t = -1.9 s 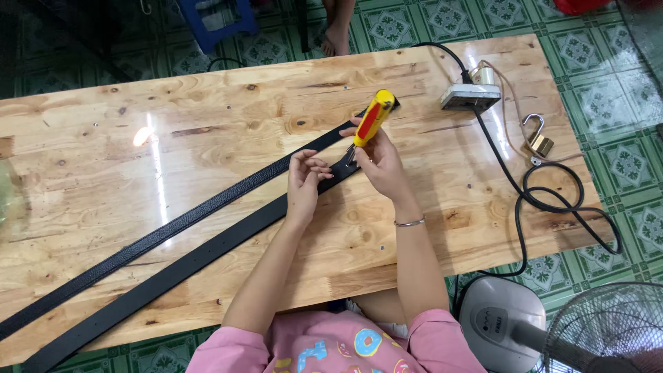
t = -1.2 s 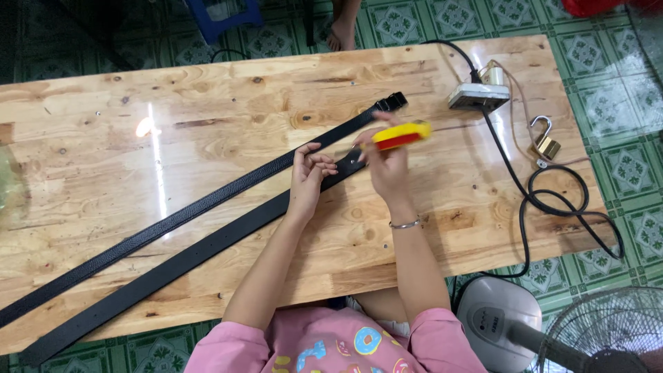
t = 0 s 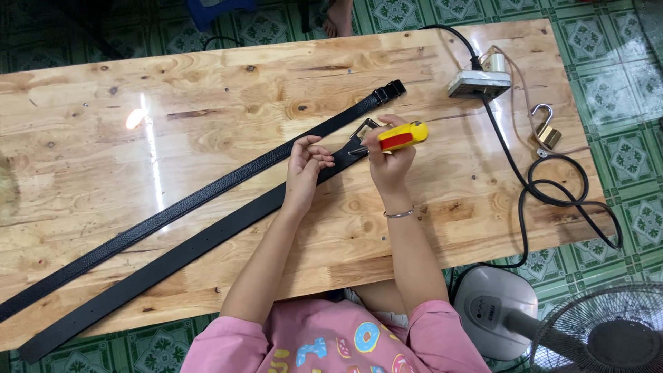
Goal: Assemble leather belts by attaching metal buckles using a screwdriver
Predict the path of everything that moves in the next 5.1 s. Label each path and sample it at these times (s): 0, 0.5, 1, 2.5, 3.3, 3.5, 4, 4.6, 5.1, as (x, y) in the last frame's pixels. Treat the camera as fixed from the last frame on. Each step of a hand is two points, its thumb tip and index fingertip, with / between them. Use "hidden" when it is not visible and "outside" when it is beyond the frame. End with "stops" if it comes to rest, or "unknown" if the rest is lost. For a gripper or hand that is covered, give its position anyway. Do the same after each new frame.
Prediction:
yellow and red screwdriver: (395, 139) (376, 130) (361, 121) (360, 131) (368, 124) (374, 123) (363, 119) (355, 123) (346, 134)
right hand: (372, 132)/(383, 121) (354, 129)/(355, 110) (347, 115)/(352, 73) (350, 130)/(345, 106) (356, 102)/(363, 105) (364, 131)/(362, 94) (362, 121)/(356, 81) (334, 125)/(335, 119) (344, 151)/(335, 109)

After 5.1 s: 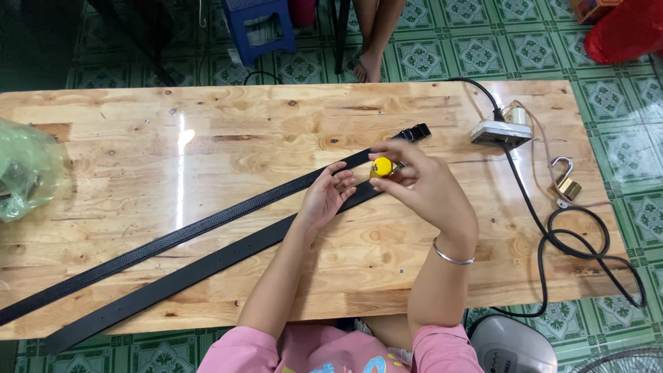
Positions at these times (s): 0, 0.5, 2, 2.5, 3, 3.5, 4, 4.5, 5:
yellow and red screwdriver: (381, 169) (400, 157) (398, 159) (403, 158) (401, 161) (400, 161) (403, 158) stops
right hand: (378, 183)/(373, 147) (391, 158)/(393, 137) (388, 154)/(394, 145) (391, 142)/(401, 132) (402, 166)/(397, 138) (399, 161)/(392, 139) (401, 166)/(401, 140) (394, 164)/(400, 140) (391, 153)/(399, 128)

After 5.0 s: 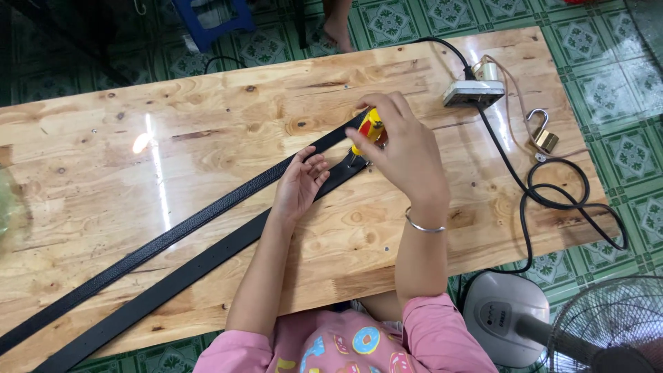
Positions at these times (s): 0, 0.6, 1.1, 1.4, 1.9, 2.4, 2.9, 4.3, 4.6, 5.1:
yellow and red screwdriver: (366, 132) (371, 132) (368, 137) (366, 135) (371, 135) (377, 141) (381, 135) (375, 144) (379, 143) (371, 140)
right hand: (353, 132)/(357, 103) (366, 137)/(368, 103) (360, 140)/(361, 126) (363, 144)/(359, 116) (355, 135)/(361, 113) (380, 144)/(371, 116) (375, 129)/(381, 112) (379, 149)/(371, 120) (369, 139)/(381, 128) (376, 151)/(364, 119)

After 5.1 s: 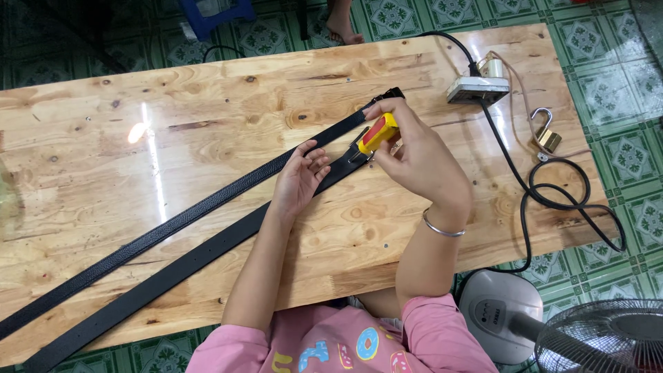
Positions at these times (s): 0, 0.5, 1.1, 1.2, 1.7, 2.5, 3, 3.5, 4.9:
yellow and red screwdriver: (376, 135) (374, 129) (374, 127) (372, 130) (382, 129) (378, 125) (380, 130) (368, 123) (376, 120)
right hand: (381, 146)/(369, 113) (366, 124)/(367, 102) (362, 138)/(369, 98) (371, 143)/(366, 97) (373, 134)/(378, 99) (378, 135)/(374, 99) (372, 123)/(368, 101) (374, 131)/(361, 95) (371, 130)/(371, 104)

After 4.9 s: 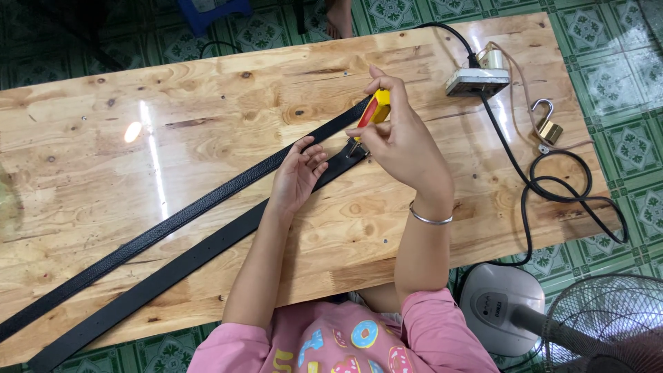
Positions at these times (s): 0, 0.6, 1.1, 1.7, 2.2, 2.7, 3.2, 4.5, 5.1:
yellow and red screwdriver: (371, 115) (385, 119) (360, 128) (366, 118) (361, 118) (370, 120) (374, 121) (367, 127) (377, 126)
left hand: (308, 157)/(311, 140) (308, 161)/(311, 140) (308, 160)/(312, 140) (308, 161)/(311, 140) (307, 154)/(311, 139) (319, 164)/(320, 147) (347, 174)/(335, 153) stops
right hand: (366, 125)/(365, 99) (379, 107)/(389, 89) (357, 134)/(350, 105) (353, 119)/(364, 95) (365, 113)/(351, 82) (355, 114)/(363, 86) (372, 121)/(365, 85) (357, 132)/(356, 95) (379, 128)/(378, 95)

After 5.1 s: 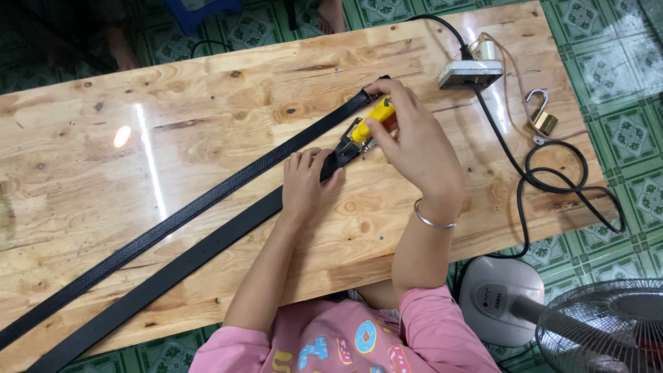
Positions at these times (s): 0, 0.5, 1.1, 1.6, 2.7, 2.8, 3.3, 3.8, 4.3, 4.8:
yellow and red screwdriver: (370, 122) (368, 121) (370, 123) (370, 123) (350, 125) (351, 129) (358, 122) (361, 115) stops
right hand: (372, 124)/(369, 90) (369, 124)/(364, 88) (371, 128)/(365, 94) (372, 128)/(366, 94) (346, 143)/(343, 109) (347, 143)/(340, 102) (339, 125)/(356, 113) (345, 101)/(368, 97) (347, 102)/(365, 100) (345, 107)/(361, 108)

